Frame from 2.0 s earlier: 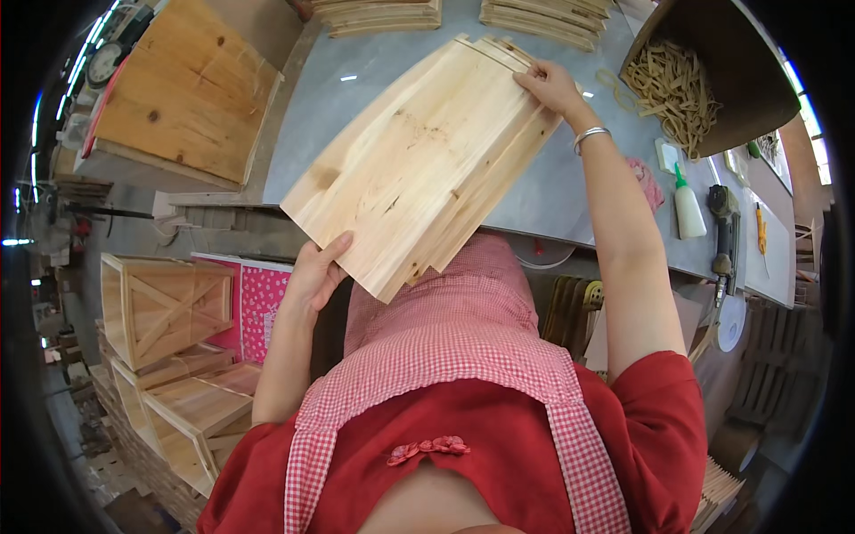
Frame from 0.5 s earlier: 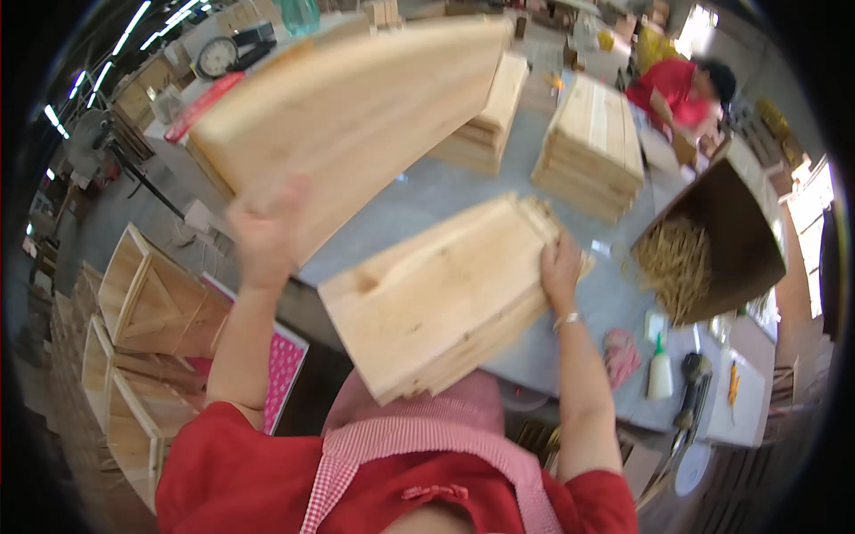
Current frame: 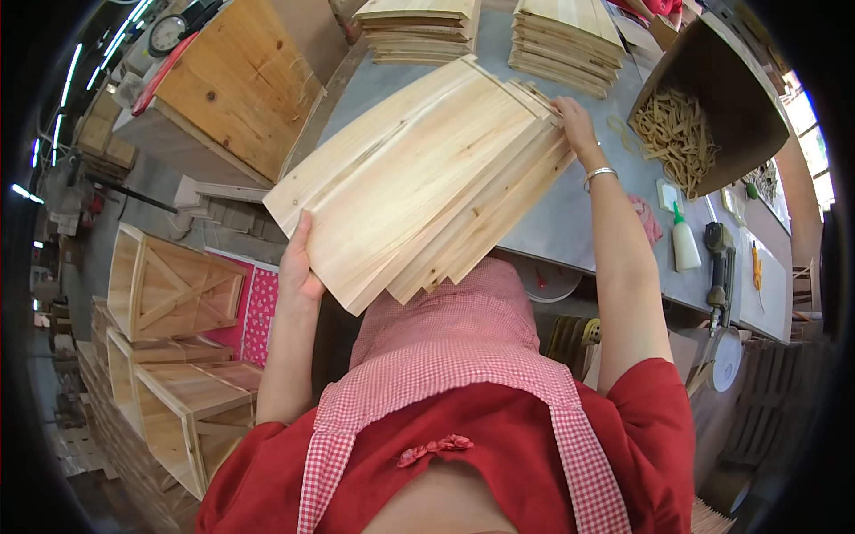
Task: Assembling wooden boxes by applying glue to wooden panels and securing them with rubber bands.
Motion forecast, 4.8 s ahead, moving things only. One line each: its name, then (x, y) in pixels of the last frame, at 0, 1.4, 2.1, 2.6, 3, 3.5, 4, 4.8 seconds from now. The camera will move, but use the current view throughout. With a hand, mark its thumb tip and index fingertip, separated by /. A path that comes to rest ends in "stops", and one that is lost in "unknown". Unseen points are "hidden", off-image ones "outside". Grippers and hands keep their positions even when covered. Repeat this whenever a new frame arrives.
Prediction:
tapered wooden panel with grey streak: (398, 180) (401, 185) (401, 187) (410, 186) (418, 180) (419, 202) stops
tapered wooden panel with brown blotch: (461, 220) (445, 229) (443, 231) (451, 219) (464, 216) stops
tapered wooden panel with one large knot: (488, 220) (473, 231) (471, 233) (478, 225) (488, 216) stops
tapered wooden panel with several knots: (514, 214) (503, 223) (500, 225) (502, 224) (512, 214) stops
white glue bottle with green nozzle: (684, 243) (684, 243) (684, 243) (684, 243) (681, 237) (680, 196) (568, 99) (552, 92)
left hand: (304, 212)/(326, 206) (327, 226)/(330, 223) (326, 229)/(328, 228) (307, 216)/(282, 203) (432, 146)/(432, 122) (477, 137)/(472, 115) stops
right hand: (556, 100)/(550, 102) (506, 116)/(521, 120) (508, 118)/(523, 123) (507, 120)/(520, 121) (689, 230)/(707, 236) (678, 200)/(692, 206) (562, 98)/(582, 97) (547, 91)/(570, 88)

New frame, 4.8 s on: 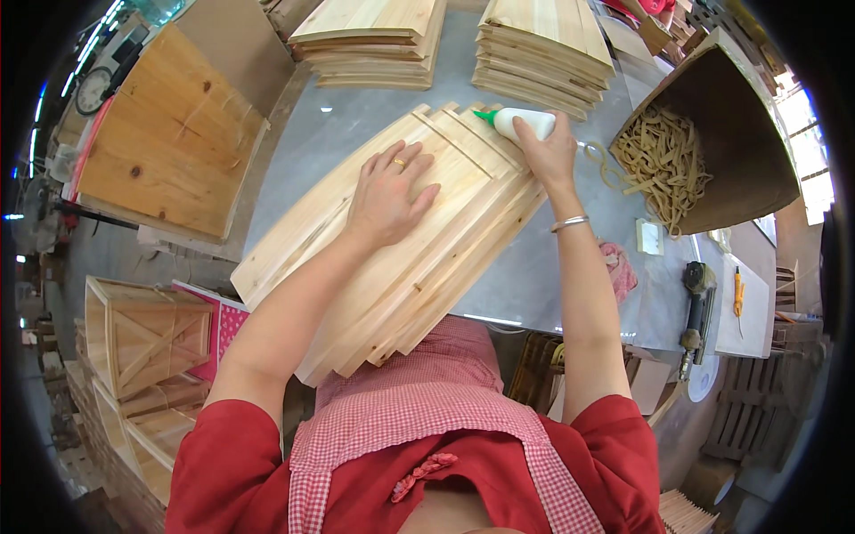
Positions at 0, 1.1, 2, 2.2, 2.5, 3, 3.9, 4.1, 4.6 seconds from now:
white glue bottle with green nozzle: (521, 124) (547, 167) (512, 166) (548, 209) (551, 228) (544, 228) (385, 384) (366, 388) (571, 238)
left hand: (433, 190)/(428, 158) (434, 189)/(428, 157) (430, 182)/(417, 149) (430, 180)/(417, 148) (417, 177)/(409, 148) (386, 210)/(382, 178) (389, 207)/(384, 186) (393, 204)/(388, 174) (378, 214)/(375, 179)
right hand: (516, 121)/(545, 114) (545, 167)/(568, 155) (511, 167)/(539, 151) (552, 205)/(573, 198) (566, 224)/(569, 227) (555, 221)/(560, 227) (387, 384)/(403, 360) (368, 391)/(379, 362) (588, 235)/(586, 239)

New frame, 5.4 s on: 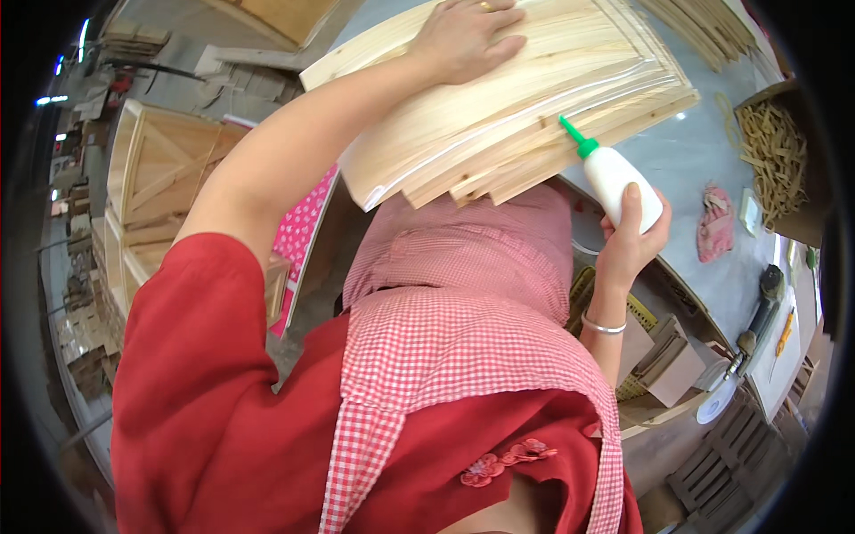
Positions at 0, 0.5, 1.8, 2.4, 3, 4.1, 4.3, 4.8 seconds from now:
tapered wooden panel with several knots: (568, 158) (568, 158) (568, 158) (568, 158) (568, 158) (593, 123) (594, 123) (572, 125)
white glue bottle with green nozzle: (619, 184) (376, 337) (727, 159) (541, 298) (585, 311) (779, 151) (779, 155) (791, 262)
left hand: (516, 40)/(515, 13) (519, 40)/(519, 12) (505, 43)/(509, 13) (515, 36)/(515, 9) (257, 61)/(266, 63) (397, 147)/(442, 145) (399, 141)/(445, 137) (406, 128)/(460, 125)
right hand: (632, 185)/(637, 188) (514, 236)/(539, 218) (696, 163)/(694, 175) (556, 244)/(578, 234) (592, 246)/(599, 228) (742, 143)/(738, 162) (740, 142)/(741, 161) (676, 190)/(686, 193)

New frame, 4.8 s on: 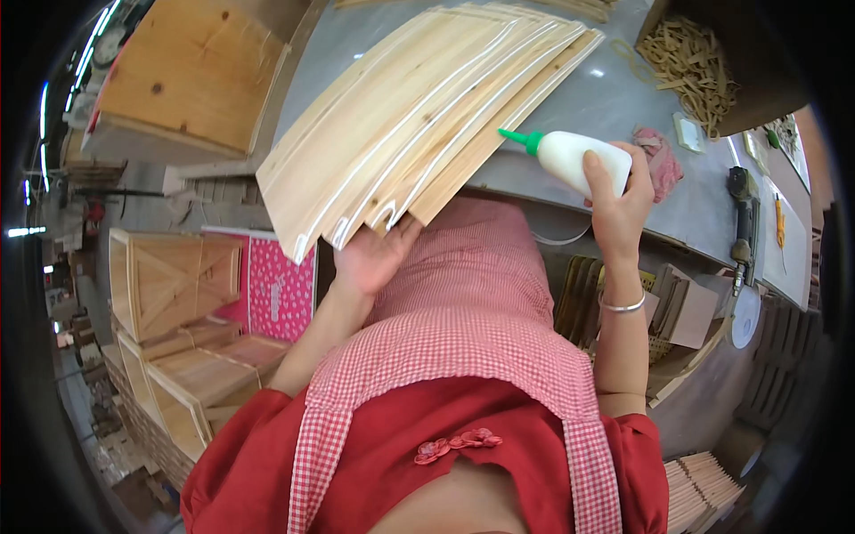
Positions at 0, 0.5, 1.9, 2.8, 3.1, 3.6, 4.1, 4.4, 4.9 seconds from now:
tapered wooden panel with grey streak: (374, 120) (374, 120) (389, 124) (273, 87) (271, 67) (322, 48) (337, 71) (305, 117) (220, 153)
tapered wooden panel with brown blotch: (421, 133) (421, 133) (421, 133) (386, 71) hidden outside outside stops
tapered wooden panel with one large knot: (452, 136) (452, 136) (452, 136) (452, 136) (452, 136) (452, 136) (475, 92) (475, 124) (316, 134)
tapered wooden panel with several knots: (484, 140) (485, 142) (513, 146) stops
white glue bottle with green nozzle: (578, 160) (520, 222) (705, 188) stops
left hand: (349, 199)/(392, 180) (354, 193)/(402, 174) (286, 188)/(308, 167) (189, 245)/(204, 187) (187, 235)/(204, 180) (222, 212)/(247, 163) (239, 210)/(267, 165) (225, 252)/(242, 205) (198, 289)/(199, 248)
right hand: (588, 153)/(603, 150) (525, 218)/(551, 194) (677, 162)/(674, 149) (548, 96)/(528, 66) unknown

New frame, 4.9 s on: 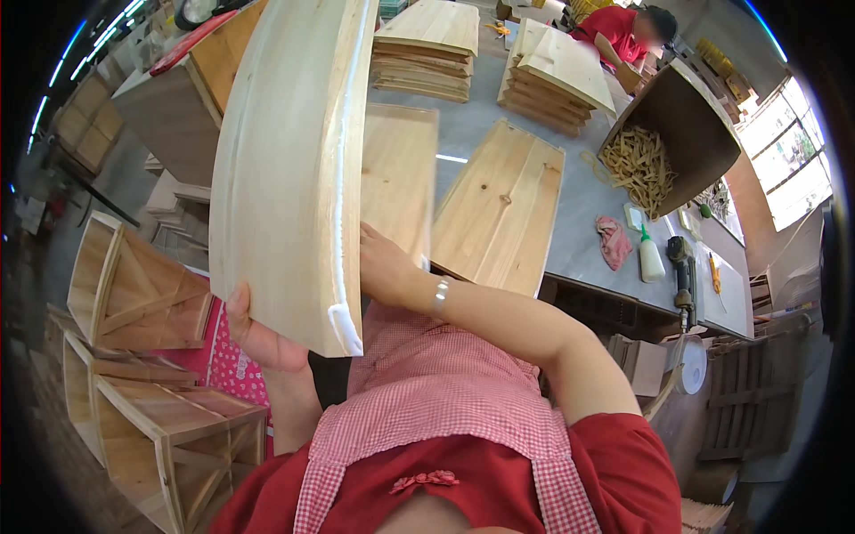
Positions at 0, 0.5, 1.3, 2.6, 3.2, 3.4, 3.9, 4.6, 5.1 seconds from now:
tapered wooden panel with grey streak: (291, 167) (355, 168) (418, 168) (441, 168) (439, 163) (442, 164) (441, 178) (440, 172) (444, 168)
tapered wooden panel with one large knot: (397, 180) (395, 163) (391, 133) stops
tapered wooden panel with several knots: (501, 211) (504, 207) (514, 220) (508, 228) stops
thin square plywood board: (589, 371) (589, 371) (589, 371) (589, 371) (582, 383) (598, 383) (630, 231) (538, 113) (532, 111)
left hand: (230, 291)/(251, 245) (266, 288)/(285, 241) (411, 255)/(402, 233) (410, 257)/(400, 237) (395, 252)/(381, 225) (407, 261)/(395, 235) (434, 264)/(434, 249) (432, 269)/(424, 249) (433, 277)/(425, 257)
right hand: (351, 267)/(332, 236) (468, 271)/(462, 224) (497, 302)/(486, 260) (618, 243)/(623, 246) (556, 400)/(570, 393) (576, 404)/(585, 398) (666, 272)/(664, 265) (573, 121)/(568, 113) (555, 110)/(556, 103)

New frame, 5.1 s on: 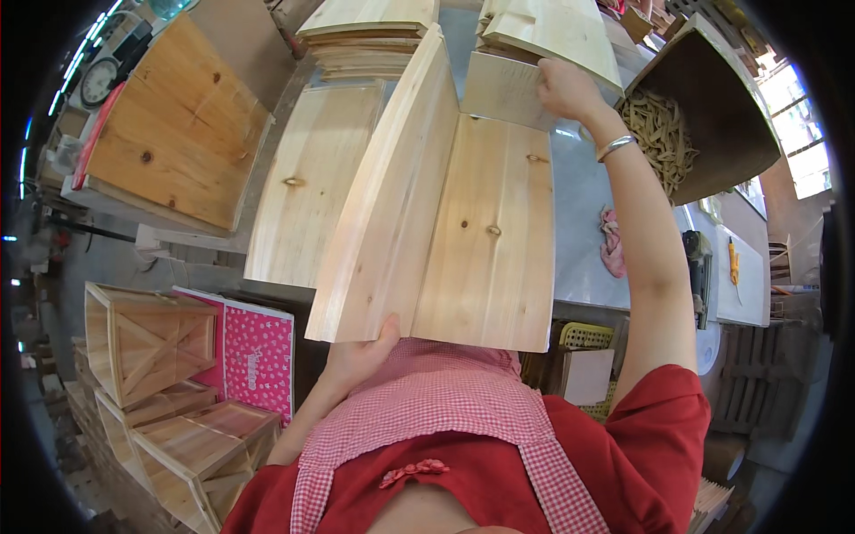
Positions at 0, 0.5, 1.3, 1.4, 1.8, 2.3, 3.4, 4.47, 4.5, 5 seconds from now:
tapered wooden panel with grey streak: (394, 194) (412, 195) (421, 185) (422, 184) (425, 181) (431, 196) (422, 195) (452, 192) (455, 194) (469, 194)
tapered wooden panel with brown blotch: (554, 29) (554, 29) (554, 29) (554, 29) (563, 5) (680, 35) (609, 230) (606, 228) stops
tapered wooden panel with one large knot: (307, 180) (307, 180) (307, 180) (307, 180) (307, 180) (307, 180) (307, 180) (307, 180) (307, 180) (310, 200)
left hand: (393, 323)/(386, 298) (405, 332)/(394, 305) (410, 328)/(398, 299) (411, 328)/(400, 304) (415, 325)/(404, 296) (371, 327)/(377, 250) (476, 44)/(469, 38) (500, 44)/(482, 36) (503, 38)/(483, 35) (281, 270)/(311, 267)
right hand: (543, 84)/(543, 73) (509, 72)/(525, 66) (542, 59)/(559, 62) (583, 77)/(588, 88) (589, 27)/(577, 34) (718, 113)/(718, 105) (609, 323)/(622, 310) (584, 339)/(602, 313) (583, 341)/(602, 314) (702, 308)/(701, 276)

